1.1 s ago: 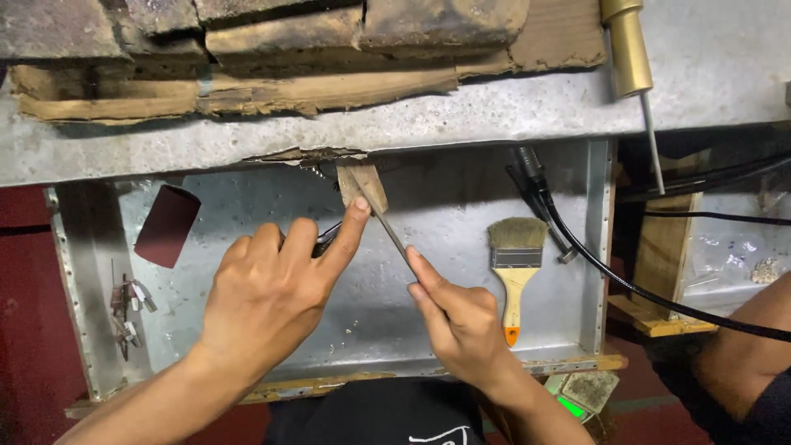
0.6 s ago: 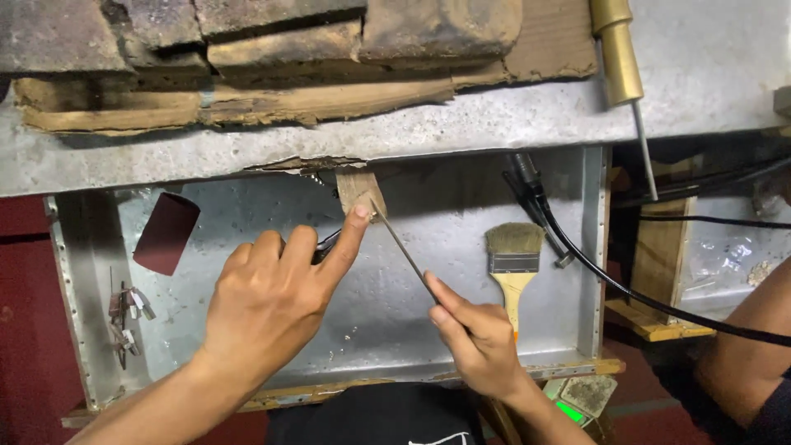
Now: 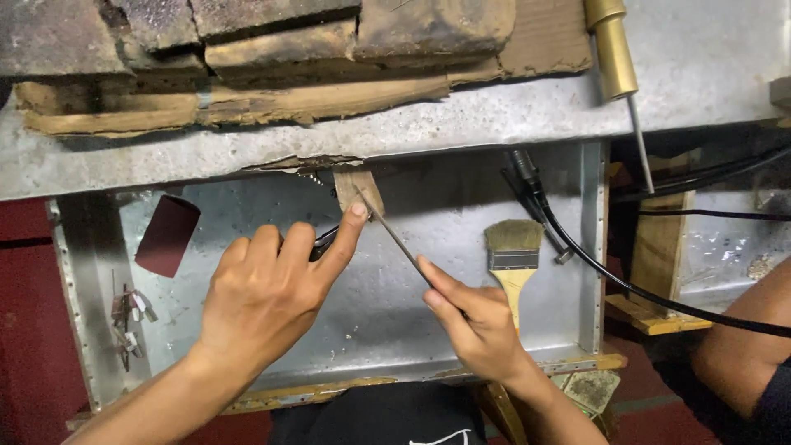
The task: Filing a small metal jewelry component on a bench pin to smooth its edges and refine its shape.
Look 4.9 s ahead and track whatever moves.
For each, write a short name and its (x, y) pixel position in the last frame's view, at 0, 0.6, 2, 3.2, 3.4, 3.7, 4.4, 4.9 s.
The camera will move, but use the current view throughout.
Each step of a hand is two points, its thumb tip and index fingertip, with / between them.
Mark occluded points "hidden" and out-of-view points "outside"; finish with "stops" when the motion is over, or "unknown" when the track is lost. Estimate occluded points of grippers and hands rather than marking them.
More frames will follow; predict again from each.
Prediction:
flat metal hand file: (394, 239) (382, 229) (432, 227) (415, 252) (404, 260) (397, 240) (399, 240) (402, 260)
dark-handled pliers: (325, 241) (327, 244) (369, 367) (316, 270) (313, 272) hidden hidden hidden
tiny metal jewelry piece: (370, 215) (369, 217) (419, 320) (369, 218) stops
left hand: (293, 244)/(361, 206) (294, 249)/(358, 210) (377, 388)/(410, 316) (331, 273)/(358, 220) (329, 272)/(354, 217) (333, 273)/(355, 217) stops
right hand: (431, 298)/(427, 263) (418, 295)/(415, 259) (424, 317)/(415, 312) (431, 316)/(432, 276) (424, 321)/(424, 283) (410, 307)/(411, 266) (408, 307)/(412, 270) (414, 318)/(416, 280)

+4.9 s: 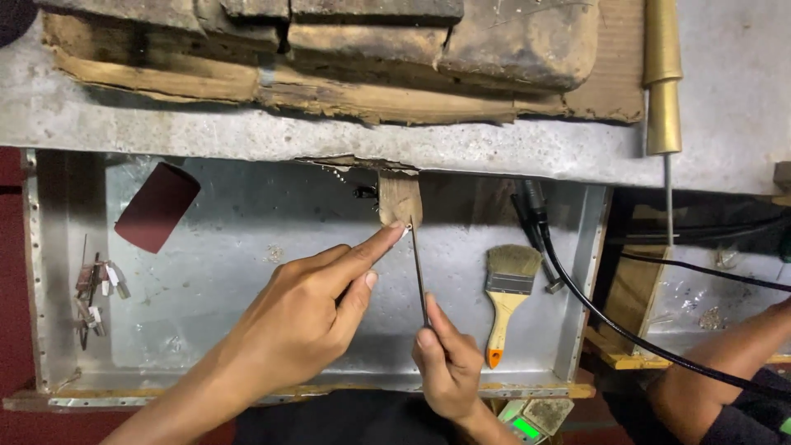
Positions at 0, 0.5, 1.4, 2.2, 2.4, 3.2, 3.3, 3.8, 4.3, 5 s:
flat metal hand file: (418, 269) (415, 239) (466, 247) (421, 246) (416, 256) (442, 248) (442, 237) (404, 217) (482, 259) (444, 236)
dark-handled pliers: hidden hidden (394, 371) (372, 283) (372, 280) (370, 279) (370, 277) (374, 278) (381, 349) (369, 278)
tiny metal jewelry piece: (409, 226) (410, 222) (450, 338) (413, 232) (412, 229) (411, 229) (411, 230) (415, 240) (447, 316) (406, 231)
left hand: (368, 279)/(394, 220) (374, 280)/(395, 222) (378, 392)/(431, 331) (381, 295)/(400, 232) (382, 293)/(400, 231) (382, 288)/(398, 229) (382, 287)/(400, 229) (367, 303)/(392, 240) (365, 376)/(423, 309) (382, 291)/(392, 233)
right hand: (422, 330)/(430, 292) (418, 309)/(428, 271) (452, 331)/(438, 330) (425, 315)/(434, 277) (420, 320)/(429, 284) (422, 299)/(436, 270) (428, 275)/(435, 258) (432, 246)/(428, 241) (451, 316)/(453, 303) (444, 301)/(448, 263)

